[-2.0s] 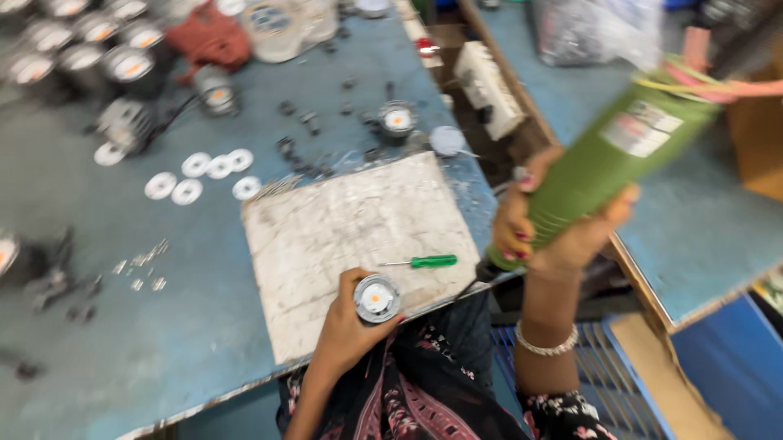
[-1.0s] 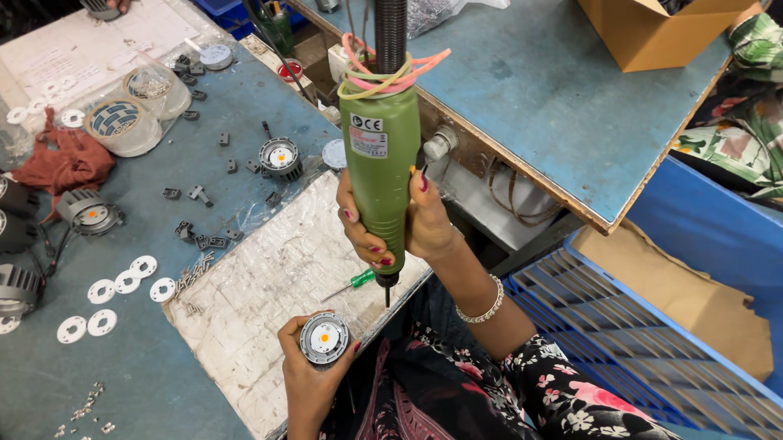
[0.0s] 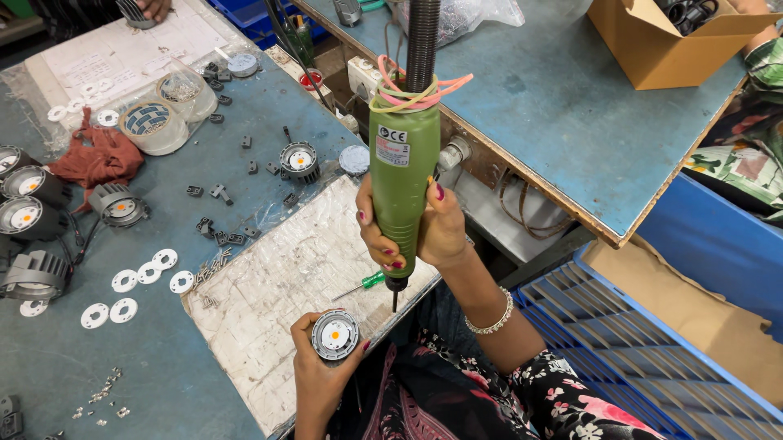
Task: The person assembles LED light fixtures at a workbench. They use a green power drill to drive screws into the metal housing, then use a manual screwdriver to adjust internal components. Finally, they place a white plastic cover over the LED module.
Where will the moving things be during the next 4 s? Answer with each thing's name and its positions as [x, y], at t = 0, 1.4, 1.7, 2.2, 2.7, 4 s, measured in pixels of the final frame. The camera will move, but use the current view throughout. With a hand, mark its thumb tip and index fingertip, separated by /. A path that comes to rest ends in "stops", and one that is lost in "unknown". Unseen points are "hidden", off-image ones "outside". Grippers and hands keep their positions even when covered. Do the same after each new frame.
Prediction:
green electric screwdriver drill: [401, 181] [355, 161] [345, 168] [330, 178] [321, 186] [337, 171]
right hand: [441, 185]/[372, 218] [398, 155]/[334, 209] [395, 161]/[326, 225] [392, 178]/[310, 239] [380, 183]/[306, 241] [388, 164]/[315, 222]

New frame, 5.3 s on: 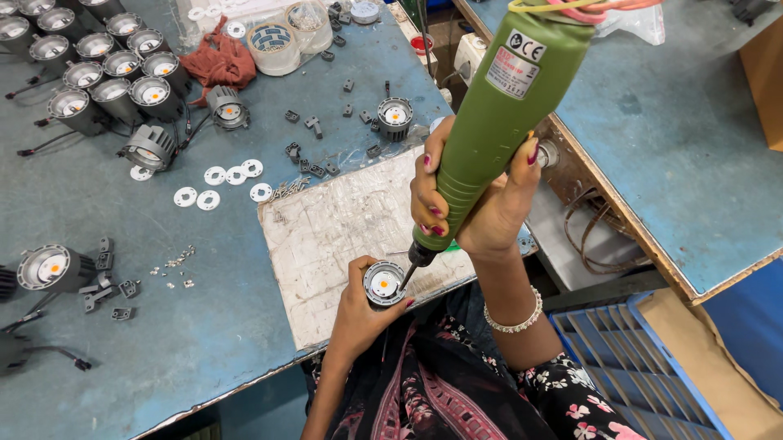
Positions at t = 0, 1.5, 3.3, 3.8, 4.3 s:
green electric screwdriver drill: [492, 128] [382, 189] hidden hidden [521, 27]
round grey metal LED housing: [384, 284] [385, 275] [413, 275] [401, 282] [393, 285]
round white plastic LED cover: [384, 284] [382, 277] [410, 277] [398, 283] [392, 286]
left hand: [410, 301]/[375, 263] [407, 294]/[370, 252] [433, 302]/[406, 256] [422, 308]/[393, 261] [416, 301]/[382, 264]
right hand: [549, 144]/[441, 172] [518, 172]/[428, 167] unknown

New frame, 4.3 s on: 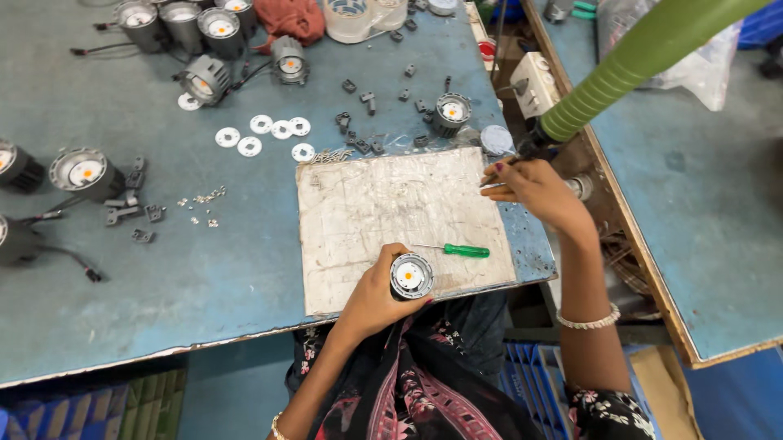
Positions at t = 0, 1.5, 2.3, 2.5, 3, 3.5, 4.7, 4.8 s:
green electric screwdriver drill: [642, 55] [547, 124] stops
round white plastic LED cover: [410, 276] [409, 275] [407, 278] [407, 277] [406, 276] [404, 273] [455, 225] [465, 216]
right hand: [498, 166]/[487, 179] [470, 192]/[463, 189] [417, 287]/[415, 265] [415, 290]/[413, 265] [415, 290]/[413, 262] [413, 288]/[415, 262] [475, 218]/[471, 217] [483, 209]/[480, 210]

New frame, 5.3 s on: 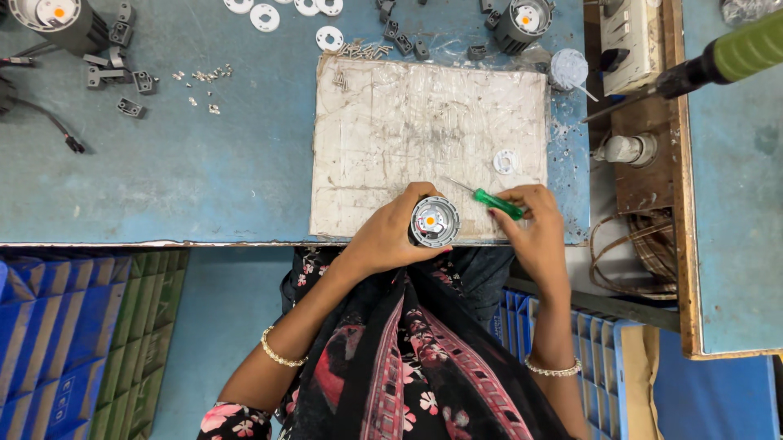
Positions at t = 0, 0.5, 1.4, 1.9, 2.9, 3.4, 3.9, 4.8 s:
small green-handled screwdriver: [485, 198] [491, 209] [428, 183] [433, 175] [439, 164] stops
right hand: [495, 212]/[504, 198] [523, 222]/[530, 201] [492, 189]/[500, 142] [492, 183]/[493, 136] [489, 175]/[487, 142] [494, 181]/[493, 145] [492, 179]/[491, 142] [491, 174]/[490, 146]

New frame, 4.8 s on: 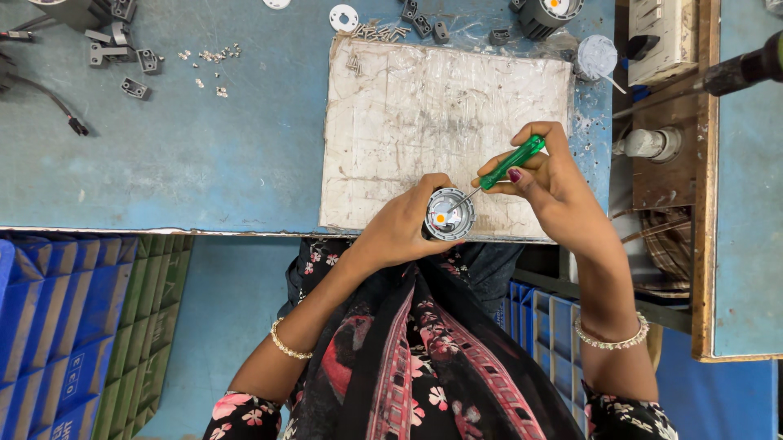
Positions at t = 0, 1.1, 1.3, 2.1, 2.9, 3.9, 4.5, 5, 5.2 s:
small green-handled screwdriver: [495, 176] [499, 185] [502, 185] [496, 183] [470, 167] [468, 169] [478, 177] [486, 171] [509, 184]
right hand: [515, 170]/[516, 140] [518, 181]/[526, 155] [521, 183]/[530, 159] [506, 179]/[520, 134] [473, 151]/[476, 126] [466, 155]/[471, 135] [481, 160]/[489, 145] [489, 150]/[498, 137] [519, 162]/[535, 149]

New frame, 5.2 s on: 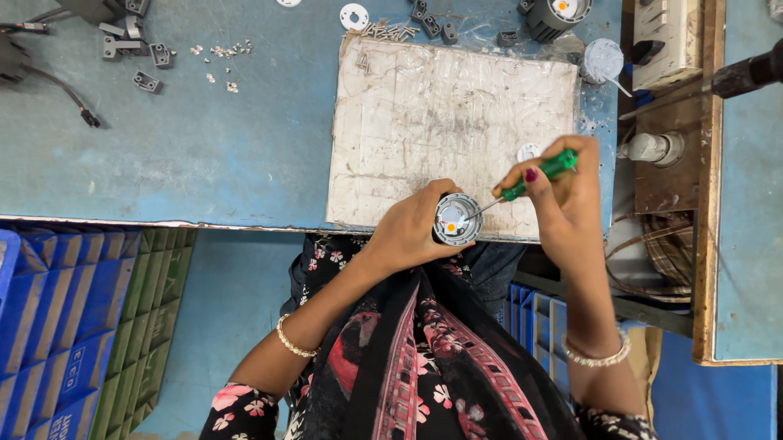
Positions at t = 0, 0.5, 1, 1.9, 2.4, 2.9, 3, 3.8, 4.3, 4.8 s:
round grey metal LED housing: [456, 219] [454, 224] [457, 239] [456, 222] stops
small green-handled screwdriver: [519, 189] [511, 208] [560, 225] [542, 220] [530, 223] [592, 220] [626, 220] [612, 206] stops
left hand: [470, 244]/[454, 188] [471, 247]/[451, 197] [481, 263]/[459, 210] [451, 248]/[442, 191] [442, 231]/[448, 213] [448, 228]/[446, 222] [446, 227]/[444, 223] [446, 229]/[442, 229] [448, 231]/[446, 229] [451, 232]/[449, 231]
right hand: [530, 167]/[547, 155] [512, 195]/[536, 182] [513, 214]/[530, 202] [540, 202]/[541, 202] [540, 204]/[543, 201] [611, 219]/[609, 217] [642, 233]/[638, 228] [582, 217]/[591, 207] [473, 241]/[484, 222] [477, 227]/[489, 223]

